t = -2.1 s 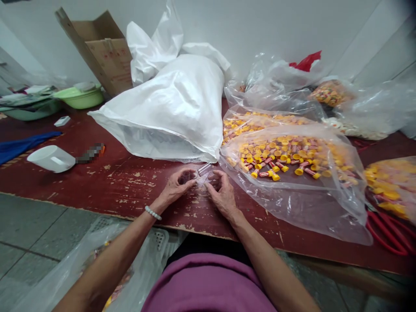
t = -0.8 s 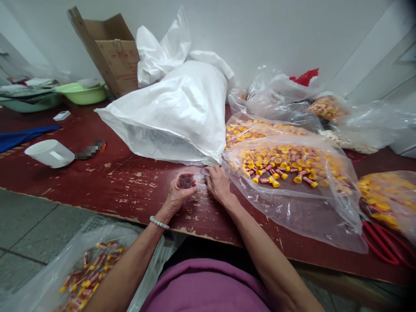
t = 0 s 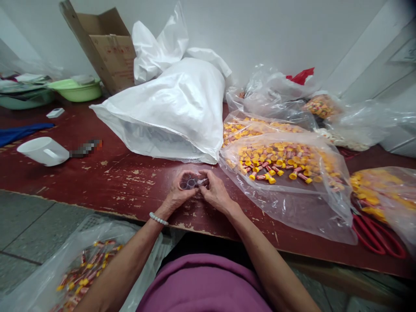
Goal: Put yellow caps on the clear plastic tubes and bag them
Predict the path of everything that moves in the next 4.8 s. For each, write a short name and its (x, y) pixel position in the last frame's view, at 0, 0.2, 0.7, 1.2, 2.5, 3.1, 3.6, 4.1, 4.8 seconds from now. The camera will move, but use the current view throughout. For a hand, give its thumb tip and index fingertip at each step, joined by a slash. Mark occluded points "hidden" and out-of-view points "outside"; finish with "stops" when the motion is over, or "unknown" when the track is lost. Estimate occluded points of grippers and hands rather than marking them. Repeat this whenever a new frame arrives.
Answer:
bunch of clear plastic tubes: (189, 181) (192, 181) (195, 180) stops
yellow cap with red stem: hidden hidden hidden (216, 178) (208, 180) stops
right hand: (204, 187)/(198, 173) (205, 186)/(201, 174) (273, 178)/(272, 175) (220, 179)/(213, 174) (252, 176)/(250, 173) (212, 179)/(201, 176) (248, 172)/(247, 171) (229, 174)/(228, 172) (212, 188)/(202, 184)

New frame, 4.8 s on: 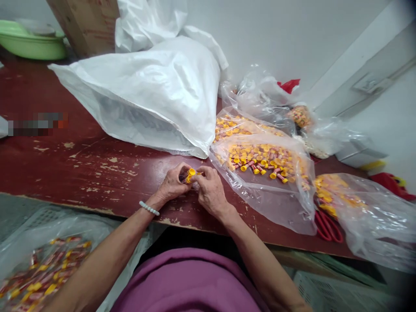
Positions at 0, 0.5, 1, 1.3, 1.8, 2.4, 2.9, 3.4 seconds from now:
right hand: (203, 183)/(193, 178) (246, 164)/(248, 163) (189, 168)/(184, 166) (196, 169)/(189, 167) (193, 179)/(183, 172) (233, 166)/(236, 165) (240, 164)/(239, 165) (187, 178)/(182, 172)

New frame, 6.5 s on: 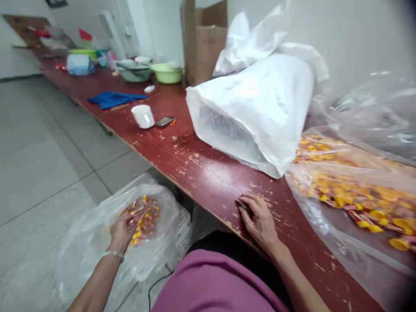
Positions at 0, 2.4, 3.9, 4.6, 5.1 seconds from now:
bunch of clear plastic tubes: hidden hidden (208, 170) (235, 166) (241, 175)
left hand: (139, 208)/(136, 207) (269, 153)/(265, 149) (208, 174)/(210, 168) (242, 169)/(241, 159) (246, 164)/(241, 167)
right hand: (243, 206)/(240, 199) (253, 207)/(245, 200) (268, 188)/(262, 180) (259, 178)/(256, 170) (256, 186)/(255, 175)

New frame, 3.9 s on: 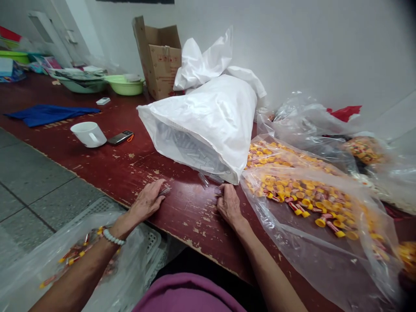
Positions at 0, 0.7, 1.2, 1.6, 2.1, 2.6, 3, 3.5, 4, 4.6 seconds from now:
bunch of clear plastic tubes: (165, 190) (193, 181) (197, 191) (207, 194) (213, 194) (214, 195) (217, 203) (210, 194) (215, 195) (217, 197)
left hand: (165, 195)/(167, 187) (200, 183)/(199, 173) (200, 178)/(197, 182) (204, 182)/(198, 185) (219, 208)/(223, 195) (224, 208)/(223, 190) (220, 211)/(224, 199) (214, 202)/(216, 186) (222, 204)/(220, 193) (224, 206)/(222, 195)
right hand: (224, 197)/(219, 190) (216, 189)/(214, 181) (211, 199)/(210, 188) (212, 199)/(213, 190) (216, 194)/(217, 184) (206, 203)/(220, 181) (230, 176)/(226, 167) (234, 174)/(233, 167) (227, 200)/(223, 188) (297, 206)/(293, 202)

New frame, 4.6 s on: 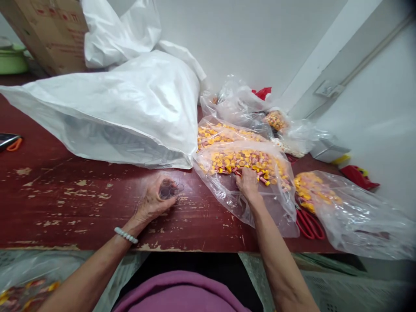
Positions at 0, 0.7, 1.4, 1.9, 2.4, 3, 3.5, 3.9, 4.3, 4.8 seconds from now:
yellow cap with red stem: hidden hidden hidden (212, 178) (173, 187) stops
right hand: (239, 173)/(236, 171) (184, 191)/(180, 181) (211, 172)/(210, 171) (210, 179)/(207, 175) (187, 192)/(174, 179) (251, 177)/(255, 175) (186, 193)/(181, 193) (186, 203)/(173, 191) (217, 175)/(211, 169) (198, 171)/(197, 169)

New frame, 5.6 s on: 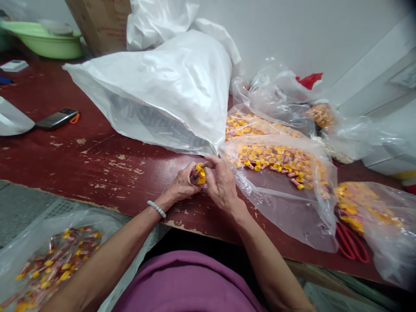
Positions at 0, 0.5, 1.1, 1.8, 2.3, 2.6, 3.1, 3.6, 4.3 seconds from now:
bunch of clear plastic tubes: (198, 175) (196, 176) (197, 174) (199, 173) (199, 173) (198, 173) (200, 174) (204, 175) (207, 179)
left hand: (202, 184)/(201, 173) (201, 185)/(200, 173) (203, 184)/(201, 173) (203, 190)/(208, 174) (202, 185)/(208, 171) (202, 186)/(207, 171) (203, 187)/(209, 175) (208, 187)/(208, 176) (207, 187)/(208, 179)
right hand: (205, 172)/(202, 160) (203, 185)/(195, 162) (208, 187)/(200, 161) (207, 187)/(199, 158) (197, 193)/(198, 158) (194, 190)/(200, 155) (198, 186)/(199, 162) (236, 165)/(239, 155) (259, 166)/(261, 167)

